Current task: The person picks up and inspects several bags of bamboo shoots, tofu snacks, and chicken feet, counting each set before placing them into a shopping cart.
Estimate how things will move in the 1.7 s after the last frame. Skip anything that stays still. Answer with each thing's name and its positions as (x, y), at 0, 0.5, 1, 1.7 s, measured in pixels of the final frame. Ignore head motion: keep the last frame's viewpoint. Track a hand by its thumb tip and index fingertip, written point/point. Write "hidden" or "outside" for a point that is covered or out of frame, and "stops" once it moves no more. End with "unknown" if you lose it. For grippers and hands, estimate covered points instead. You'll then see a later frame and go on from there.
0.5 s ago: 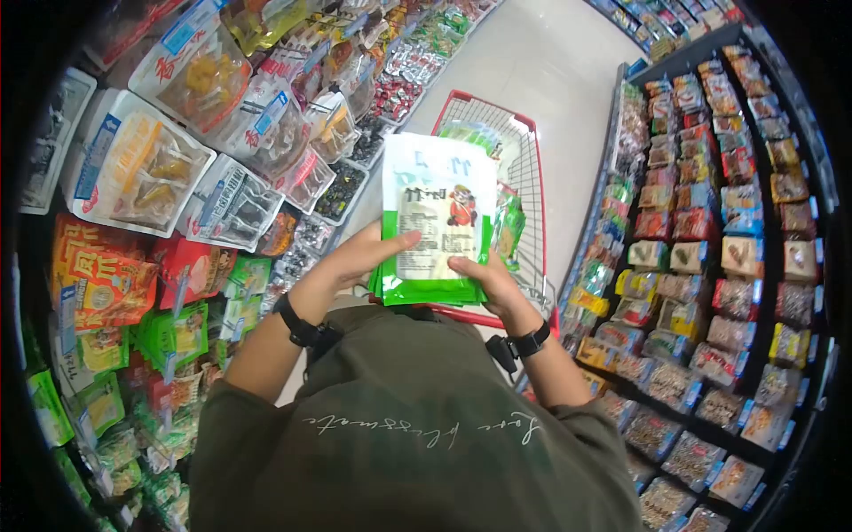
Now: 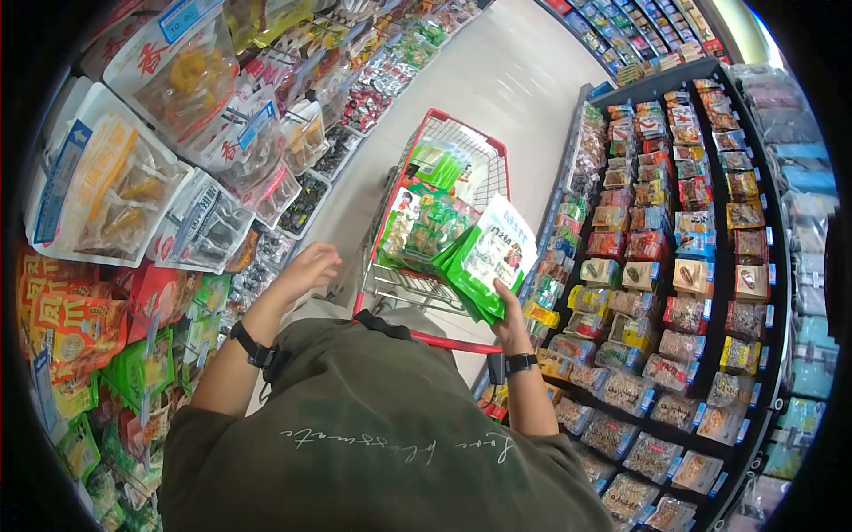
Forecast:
stack of green and white snack bags: (489, 258) (499, 203) (478, 166) (466, 129)
red shopping cart: (439, 229) (440, 223) (441, 213) (439, 203)
left hand: (335, 253)/(337, 252) (363, 300)/(352, 290) (383, 286)/(382, 282) (386, 265)/(380, 252)
right hand: (497, 281)/(489, 274) (512, 217)/(500, 213) (487, 170)/(478, 172) (492, 179)/(490, 184)

